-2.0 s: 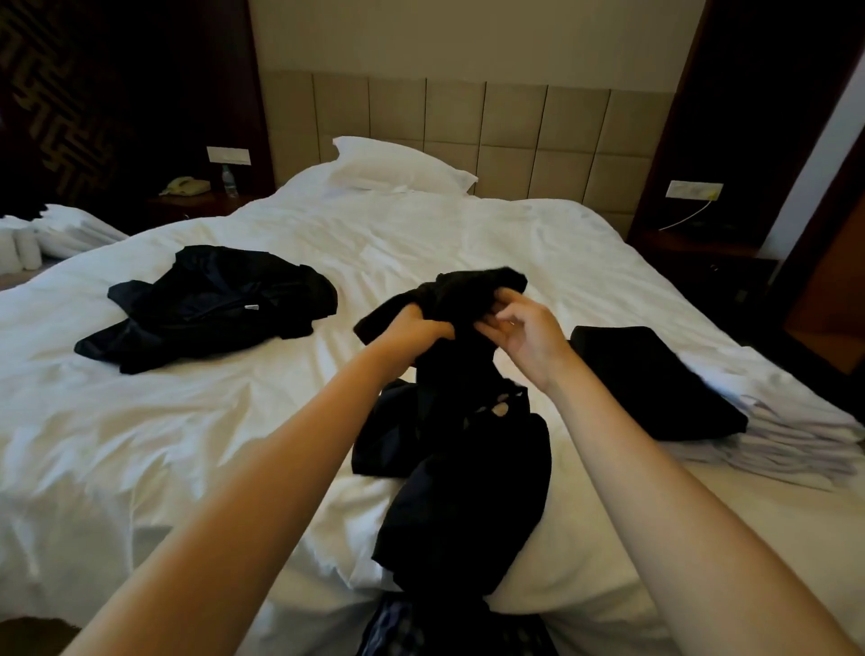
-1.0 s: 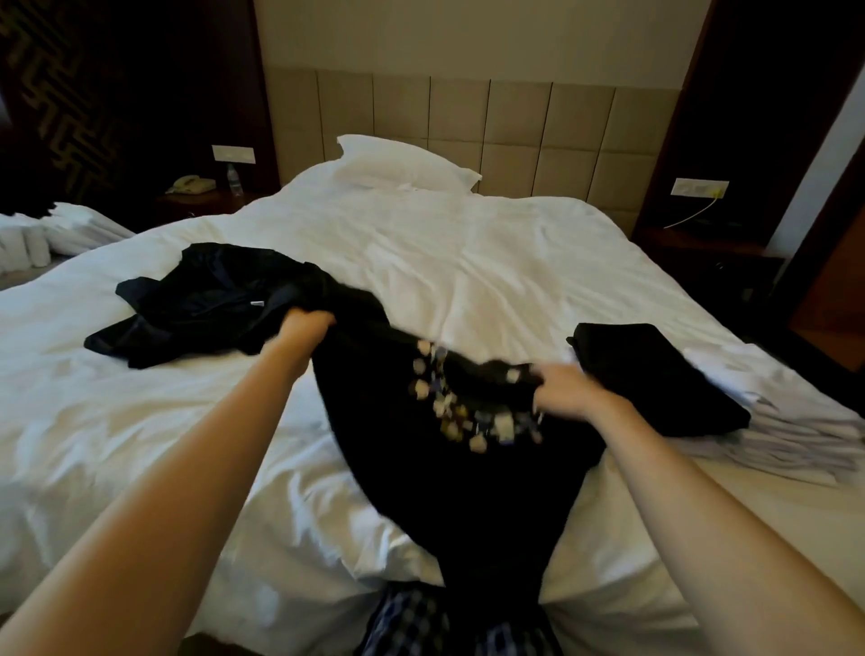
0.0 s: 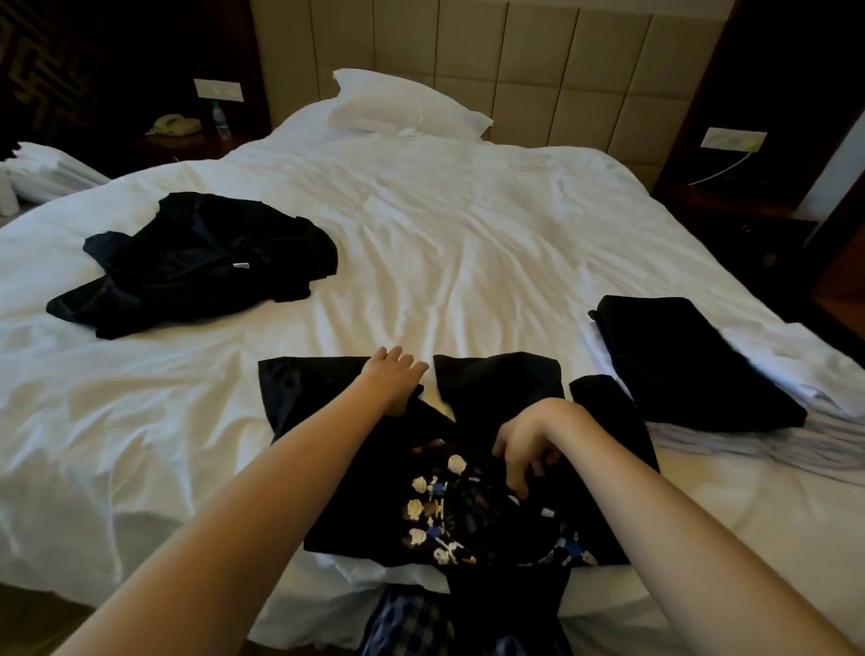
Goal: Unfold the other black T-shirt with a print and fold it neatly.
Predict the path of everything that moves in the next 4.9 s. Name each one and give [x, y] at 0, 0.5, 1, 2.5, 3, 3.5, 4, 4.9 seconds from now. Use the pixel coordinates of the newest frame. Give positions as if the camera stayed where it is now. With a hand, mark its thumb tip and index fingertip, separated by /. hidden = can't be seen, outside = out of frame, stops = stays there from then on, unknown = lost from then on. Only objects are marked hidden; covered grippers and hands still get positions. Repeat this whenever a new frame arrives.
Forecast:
black T-shirt with a circular print: [462, 473] [462, 472] [469, 430] [506, 417] [480, 419] [458, 400] [458, 355] [459, 394]
left hand: [406, 395]/[423, 354] [401, 368]/[393, 356] [413, 237]/[399, 246] [420, 267]/[419, 259] [351, 226]/[334, 240] [360, 284]/[347, 277] [377, 229]/[381, 200] [411, 388]/[408, 398]
right hand: [518, 491]/[499, 469] [474, 443]/[464, 426] [520, 324]/[518, 309] [658, 218]/[652, 252] [601, 231]/[621, 267] [543, 264]/[550, 281] [503, 239]/[524, 227] [512, 398]/[511, 412]

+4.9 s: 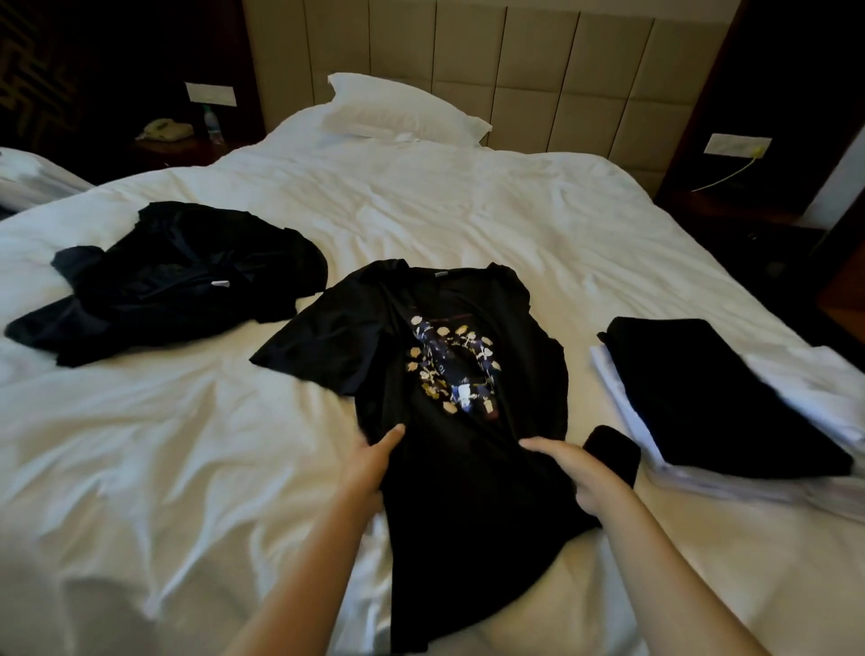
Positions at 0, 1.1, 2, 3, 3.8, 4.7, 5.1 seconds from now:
black T-shirt with a circular print: [457, 430] [419, 520] [426, 522] [455, 508] [436, 442] [432, 415] [446, 428]
left hand: [404, 424]/[400, 434] [249, 574]/[262, 580] [213, 644]/[193, 615] [474, 385]/[471, 359] [571, 378]/[550, 340] [583, 302]/[587, 305] [671, 360]/[659, 359]
right hand: [516, 436]/[515, 450] [551, 621]/[541, 631] outside [598, 429]/[594, 420] [574, 319]/[570, 318] [625, 312]/[625, 317] [704, 302]/[711, 302]

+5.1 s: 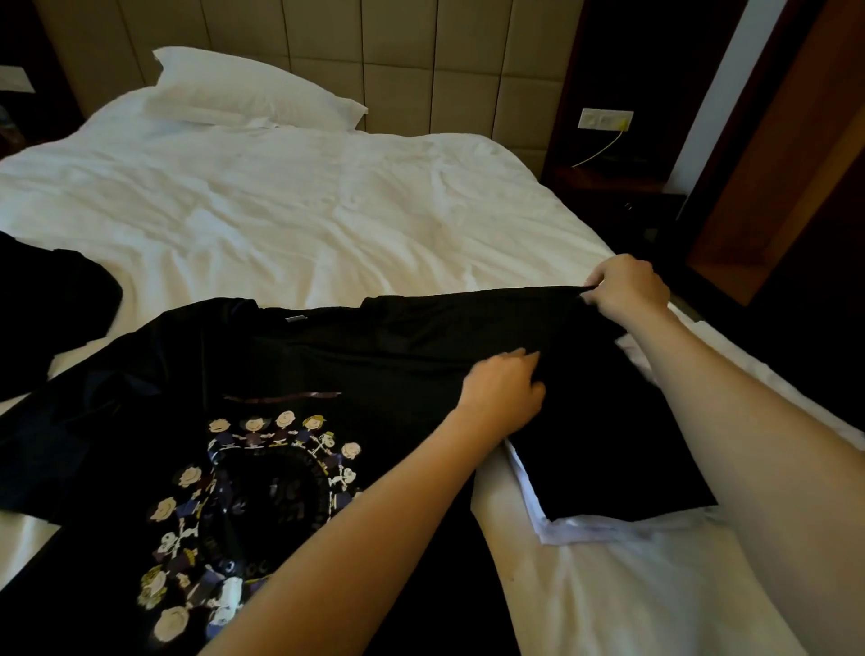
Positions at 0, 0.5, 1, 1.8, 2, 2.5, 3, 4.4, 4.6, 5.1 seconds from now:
black T-shirt with a circular print: [277, 514] [275, 509] [254, 495] [259, 544] [259, 539] [323, 517] [380, 507] [411, 449] [421, 441] [403, 449]
left hand: [546, 374]/[536, 370] [580, 364]/[580, 352] [432, 357]/[448, 343] [28, 440]/[38, 463] [47, 428]/[47, 435] [334, 281]/[331, 291] [530, 387]/[529, 381] [398, 274]/[402, 264] [424, 297]/[424, 286] [405, 308]/[414, 277]
right hand: [578, 292]/[585, 291] [626, 313]/[640, 290] [527, 317]/[530, 277] [173, 415]/[173, 391] [174, 412]/[179, 391] [348, 264]/[319, 298] [490, 356]/[501, 360] [593, 306]/[596, 324] [611, 324]/[622, 341] [554, 317]/[558, 270]

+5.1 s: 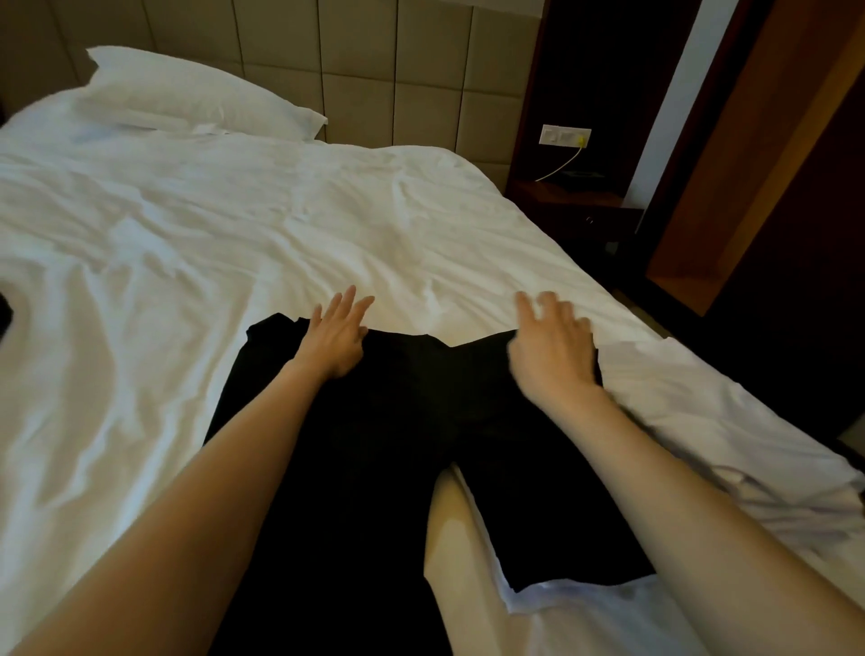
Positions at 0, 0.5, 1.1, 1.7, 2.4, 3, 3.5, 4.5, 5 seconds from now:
black T-shirt with a circular print: [351, 494] [332, 496] [334, 491] [347, 486] [348, 483] [323, 490] [308, 515] outside outside
left hand: [356, 329]/[366, 293] [275, 351]/[301, 317] [282, 324]/[263, 344] [351, 340]/[326, 333] [357, 324]/[357, 275] [521, 439]/[534, 386] [495, 466]/[499, 389] outside outside
right hand: [518, 337]/[521, 285] [339, 372]/[354, 340] [360, 352]/[385, 329] [399, 345]/[402, 303] [473, 328]/[492, 302] [539, 367]/[562, 375] [575, 385]/[612, 372] outside outside

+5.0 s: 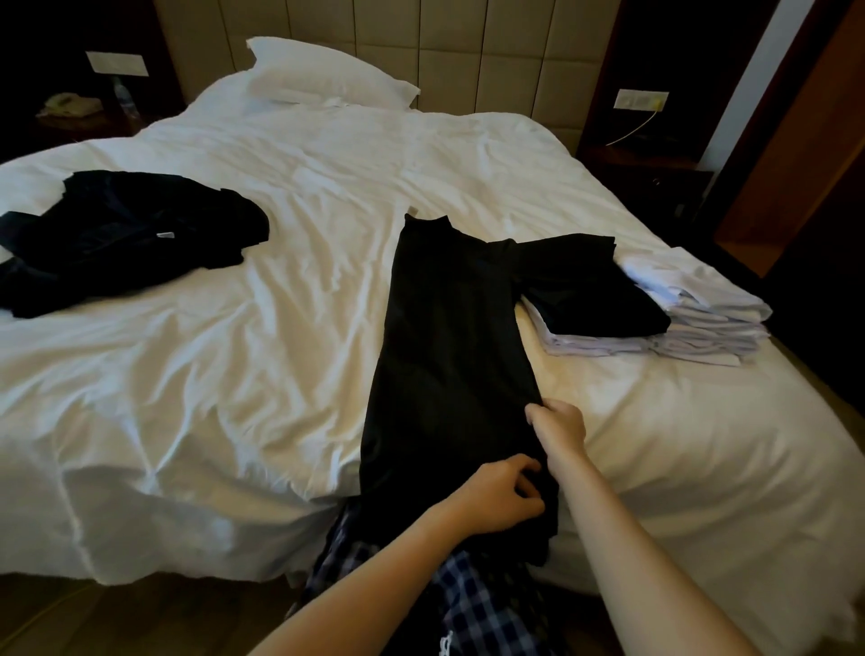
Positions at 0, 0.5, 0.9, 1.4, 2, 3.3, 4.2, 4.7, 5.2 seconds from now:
black T-shirt with a circular print: [453, 372] [459, 374] [459, 383] [459, 389] [466, 380] [452, 334] [451, 333] [452, 329] [445, 302]
left hand: [541, 497]/[540, 460] [396, 453]/[362, 440] [393, 468]/[385, 465] [389, 473]/[346, 433] [459, 323]/[450, 287] [420, 265]/[431, 258] [445, 254]/[434, 247] [424, 238]/[403, 250] [419, 212]/[413, 204]
right hand: [530, 420]/[538, 422] [509, 460]/[514, 458] [522, 480]/[514, 476] [555, 484]/[578, 469] [563, 324]/[560, 315] [433, 230]/[437, 223] [482, 261]/[490, 262] [469, 255]/[478, 265] [469, 206]/[479, 211]

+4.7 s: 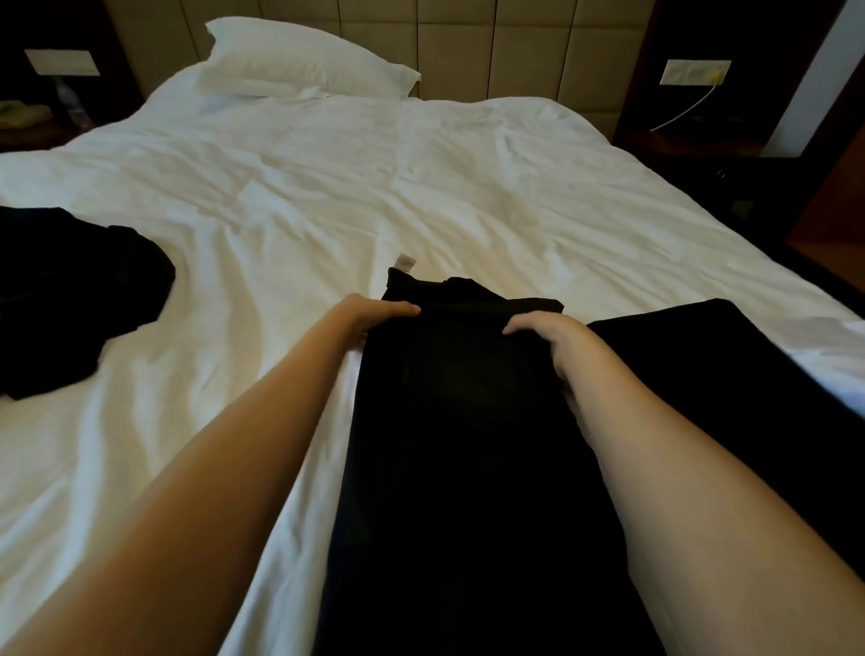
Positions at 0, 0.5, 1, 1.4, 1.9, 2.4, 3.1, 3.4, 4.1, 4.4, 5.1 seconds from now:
black T-shirt with a circular print: [473, 467] [460, 424] [465, 491] [476, 644] outside outside [473, 600] [458, 524] [458, 550] [455, 560] [453, 622]
left hand: [421, 308]/[387, 320] [410, 264]/[399, 247] [378, 338]/[376, 300] [366, 526]/[373, 500] [349, 562]/[352, 567] [323, 581]/[303, 626] [393, 417]/[367, 423] [370, 333]/[355, 327] [360, 550]/[346, 512] outside/[337, 622] outside
right hand: [500, 334]/[514, 341] [499, 251]/[514, 253] [536, 325]/[544, 297] [595, 514]/[551, 469] [559, 519]/[584, 523] [607, 522]/[635, 498] [520, 445]/[541, 424] [500, 349]/[512, 334] [543, 523]/[574, 484] outside/[605, 603] outside

